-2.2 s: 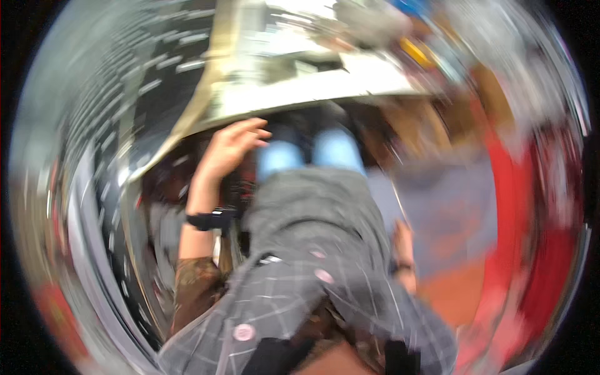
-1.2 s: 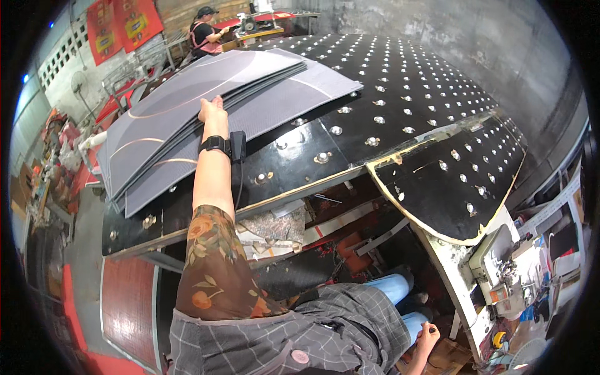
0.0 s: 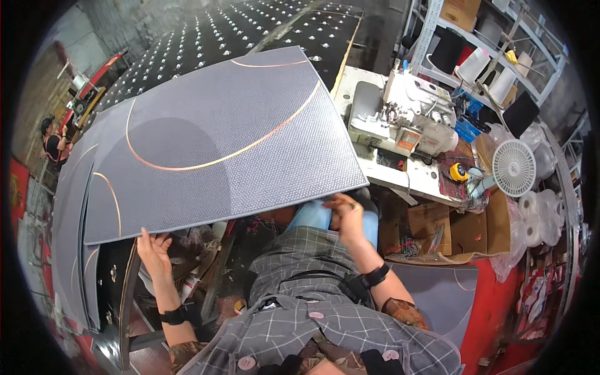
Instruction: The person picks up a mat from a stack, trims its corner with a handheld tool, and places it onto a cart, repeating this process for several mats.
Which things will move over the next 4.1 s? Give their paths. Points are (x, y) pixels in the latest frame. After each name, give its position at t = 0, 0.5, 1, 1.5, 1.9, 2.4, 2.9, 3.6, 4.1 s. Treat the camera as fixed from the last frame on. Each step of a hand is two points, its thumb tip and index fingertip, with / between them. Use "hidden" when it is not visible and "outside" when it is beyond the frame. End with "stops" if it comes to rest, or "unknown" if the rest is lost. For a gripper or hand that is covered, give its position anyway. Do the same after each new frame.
gray mat with gold arcs: (211, 145) (246, 155) (244, 157) (173, 164) (150, 188) (148, 186) (141, 192) (173, 169) (182, 176)
small black handheld tool: hidden (376, 201) (379, 198) (387, 178) (391, 165) hidden hidden (350, 47) hidden
left hand: (142, 230)/(146, 223) (150, 219)/(149, 214) (150, 220)/(149, 216) (155, 219)/(157, 212) (97, 249)/(90, 244) (95, 249)/(88, 243) (93, 249)/(89, 242) (220, 281)/(222, 264) (170, 237)/(176, 229)
right hand: (336, 201)/(328, 199) (368, 192)/(359, 179) (368, 186)/(357, 188) (362, 171)/(361, 180) (394, 145)/(390, 154) (395, 149)/(389, 154) (380, 151)/(375, 167) (330, 48)/(331, 42) (340, 188)/(341, 192)

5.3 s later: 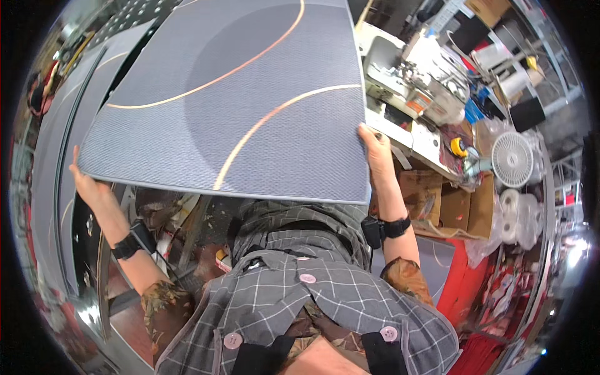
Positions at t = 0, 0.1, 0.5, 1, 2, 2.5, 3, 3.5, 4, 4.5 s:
gray mat with gold arcs: (244, 89) (238, 87) (211, 94) (207, 101) (242, 102) (230, 92) (230, 137) (247, 128) (244, 124) (263, 106)
small black handheld tool: (378, 136) (371, 136) (388, 127) (379, 151) (356, 207) hidden hidden hidden hidden hidden
left hand: (74, 164)/(82, 143) (71, 154)/(82, 134) (77, 188)/(94, 150) (81, 181)/(96, 153) (71, 167)/(86, 153) (64, 167)/(70, 154) (95, 216)/(108, 203) (99, 214)/(115, 206) (91, 204)/(105, 196) (103, 177)/(108, 169)
right hand: (362, 127)/(354, 128) (358, 128)/(350, 130) (369, 121)/(363, 119) (370, 124)/(363, 123) (339, 208)/(340, 186) (395, 115)/(390, 115) (391, 98)/(386, 99) (391, 92)/(387, 99) stops

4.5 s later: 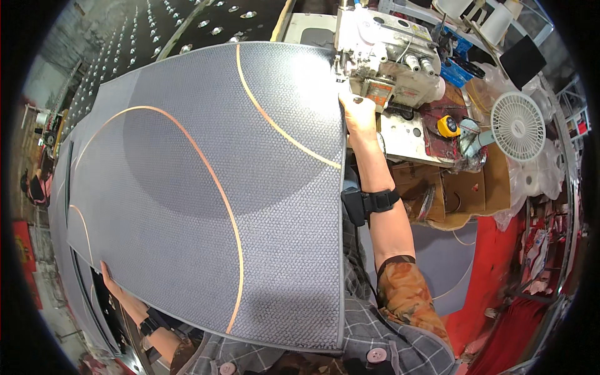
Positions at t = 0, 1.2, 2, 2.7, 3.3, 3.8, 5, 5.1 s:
gray mat with gold arcs: (192, 178) (217, 98) (235, 46) (214, 44) (181, 88) (184, 73) (199, 66) (194, 70)
small black handheld tool: hidden (360, 107) (367, 116) (367, 165) (335, 141) (305, 115) (292, 105) (307, 115)
left hand: (106, 266)/(109, 256) (101, 148)/(107, 145) (124, 83)/(127, 83) (122, 92)/(123, 88) (193, 123)/(206, 104) (289, 91)/(295, 81) (279, 92)/(283, 87) (285, 94)/(287, 88)
right hand: (340, 92)/(339, 103) (341, 101)/(342, 111) (346, 106)/(340, 114) (352, 160)/(358, 162) (331, 145)/(328, 141) (319, 95)/(300, 119) (292, 99)/(287, 107) (313, 105)/(303, 118)

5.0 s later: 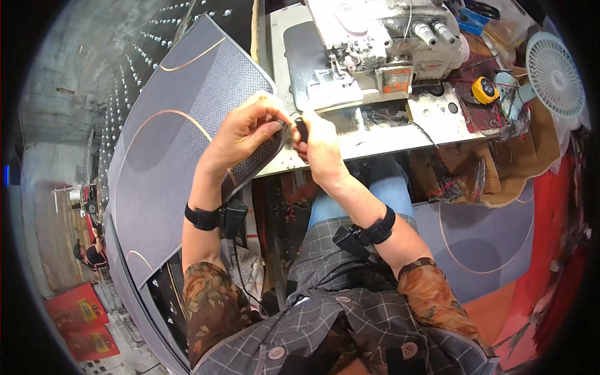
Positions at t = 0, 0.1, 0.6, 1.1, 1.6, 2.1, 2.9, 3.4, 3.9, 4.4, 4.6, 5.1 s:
gray mat with gold arcs: (178, 145) (176, 150) (159, 182) (188, 275) (187, 272) (189, 243) (186, 247) (186, 245) (186, 244) (189, 247) (193, 247) (203, 249)
small black handheld tool: (302, 130) (322, 136) (370, 162) (315, 140) (368, 130) (349, 138) (317, 151) (317, 151) (328, 159) (404, 164) (430, 167) (326, 164)
left hand: (280, 126)/(282, 118) (288, 124)/(288, 116) (248, 163)/(243, 141) (236, 354)/(235, 349) (257, 239)/(257, 207) (312, 113)/(313, 119) (304, 157)/(301, 143) (304, 154)/(302, 140) (305, 154)/(304, 146) (310, 149)/(304, 143) (308, 146)/(287, 142) (163, 281)/(158, 278)
right hand: (299, 124)/(297, 134) (325, 120)/(319, 140) (375, 135)/(360, 156) (294, 143)/(296, 147) (362, 96)/(352, 105) (401, 125)/(387, 130) (323, 134)/(318, 159) (322, 133)/(316, 155) (314, 163)/(308, 157) (453, 148)/(461, 141) (415, 154)/(414, 160) (305, 165)/(309, 172)

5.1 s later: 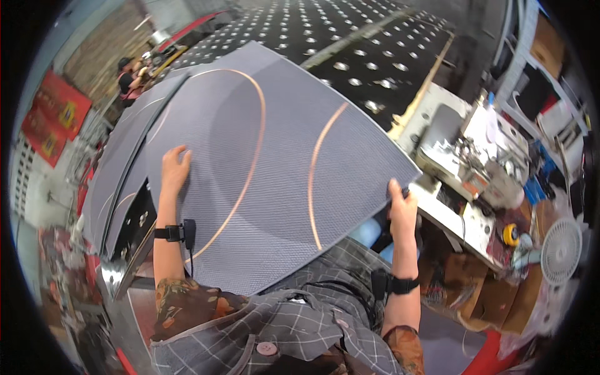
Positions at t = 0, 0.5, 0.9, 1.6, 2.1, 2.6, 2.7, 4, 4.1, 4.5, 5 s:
gray mat with gold arcs: (262, 164) (290, 142) (323, 137) (300, 115) (339, 130) outside outside (412, 358) (412, 358) (404, 355) (400, 358)
small black handheld tool: (405, 192) (465, 128) (536, 180) (529, 231) (516, 305) outside hidden hidden hidden hidden hidden
left hand: (191, 152)/(186, 147) (169, 142)/(176, 144) (211, 97)/(214, 96) (220, 88)/(211, 74) (206, 76)/(213, 78) unknown
right hand: (394, 182)/(390, 188) (453, 114)/(461, 131) (531, 159)/(536, 163) (529, 215)/(532, 220) (532, 283)/(524, 283) unknown

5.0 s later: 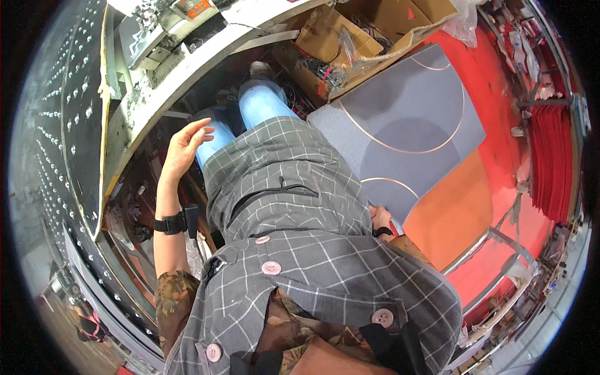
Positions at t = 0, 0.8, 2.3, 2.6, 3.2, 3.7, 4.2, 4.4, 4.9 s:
gray mat with gold arcs: (403, 136) (367, 115) (367, 115) (367, 115) (367, 115) (367, 115) hidden hidden hidden
gray mat with gold arcs: (123, 349) (123, 349) (130, 353) (100, 316) (101, 252) (93, 262) (106, 293) (118, 325) (123, 340)
small black handheld tool: hidden hidden hidden hidden (167, 118) (149, 118) hidden hidden hidden
left hand: (204, 131)/(208, 120) (151, 202)/(152, 192) (107, 320)/(102, 317) (120, 271)/(123, 250) (163, 303)/(168, 302) (163, 305)/(163, 300) (169, 346)/(164, 338) (178, 357)/(175, 355) (174, 361)/(168, 365)
right hand: (374, 204)/(372, 207) (369, 10)/(376, 8) (274, 37)/(286, 43) (136, 124)/(141, 126) (147, 113)/(148, 130) (138, 130)/(143, 136) (170, 72)/(170, 74) (187, 42)/(184, 46) (208, 43)/(205, 49)

